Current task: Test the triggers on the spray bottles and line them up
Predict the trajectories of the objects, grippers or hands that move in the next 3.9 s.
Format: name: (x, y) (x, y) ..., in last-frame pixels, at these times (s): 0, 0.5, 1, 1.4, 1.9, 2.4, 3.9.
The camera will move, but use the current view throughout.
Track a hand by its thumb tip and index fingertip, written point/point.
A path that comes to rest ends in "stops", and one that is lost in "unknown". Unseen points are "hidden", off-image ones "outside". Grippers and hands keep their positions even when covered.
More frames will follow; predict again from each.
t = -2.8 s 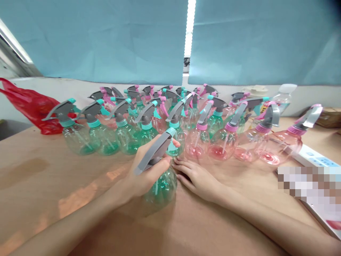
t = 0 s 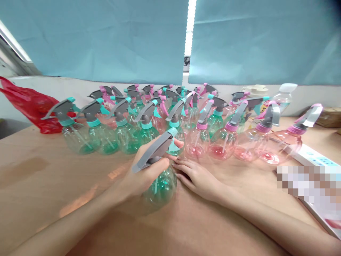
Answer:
left hand: (168, 160)/(180, 144) (167, 159)/(172, 157) (166, 160)/(177, 145) (170, 158)/(178, 142) stops

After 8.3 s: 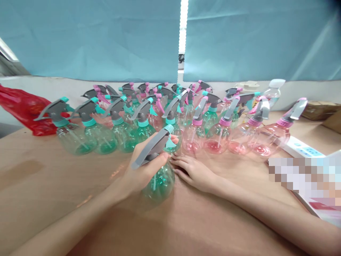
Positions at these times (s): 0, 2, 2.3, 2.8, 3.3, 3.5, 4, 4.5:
green spray bottle with grey head: (158, 169) (11, 173) (18, 154) (44, 140) (42, 141) (40, 135) stops
green spray bottle with grey head: (68, 129) (68, 129) (68, 129) (68, 129) (74, 137) (70, 140) (46, 214) (138, 185)
left hand: (169, 154)/(176, 140) (20, 151)/(20, 147) (26, 137)/(19, 132) (47, 125)/(51, 127) (43, 131)/(46, 131) (18, 146)/(20, 141) (48, 200)/(52, 169) (147, 164)/(154, 151)
right hand: (175, 172)/(168, 163) (101, 170)/(102, 163) (48, 161)/(61, 143) (49, 146)/(69, 127) (58, 139)/(76, 129) (53, 143)/(74, 135) (37, 229)/(62, 202) (140, 210)/(143, 178)

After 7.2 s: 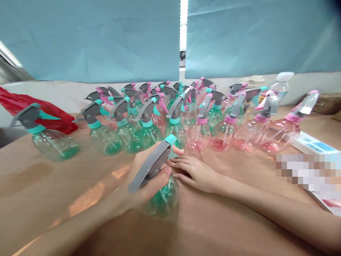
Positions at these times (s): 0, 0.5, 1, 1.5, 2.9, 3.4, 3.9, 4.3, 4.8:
green spray bottle with grey head: (160, 183) (159, 184) (159, 183) (158, 177) stops
left hand: (170, 174)/(180, 154) (171, 169)/(180, 153) (172, 167)/(180, 154) (167, 160)/(174, 146) (165, 162)/(173, 151) (167, 163)/(174, 148) (169, 164)/(176, 148) stops

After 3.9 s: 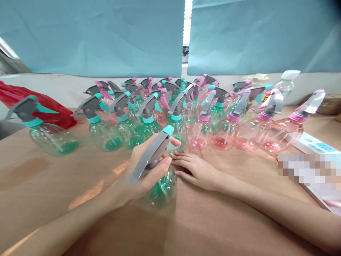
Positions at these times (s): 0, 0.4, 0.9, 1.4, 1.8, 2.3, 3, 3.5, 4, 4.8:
left hand: (171, 160)/(178, 144) (171, 160)/(179, 144) (171, 160)/(179, 145) (165, 162)/(172, 159) (166, 160)/(173, 152) (167, 153)/(174, 137) (168, 157)/(170, 156) (167, 156)/(173, 143) (167, 161)/(174, 146) (169, 158)/(176, 142)

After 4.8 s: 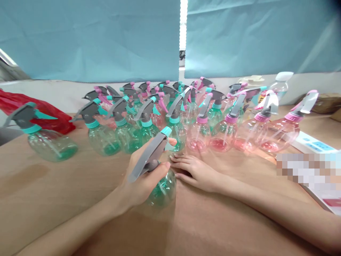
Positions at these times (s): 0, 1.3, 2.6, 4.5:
green spray bottle with grey head: (158, 174) (158, 173) hidden (52, 165)
right hand: (175, 177)/(167, 167) (175, 177)/(168, 167) (176, 178)/(168, 169) (101, 148)/(104, 135)

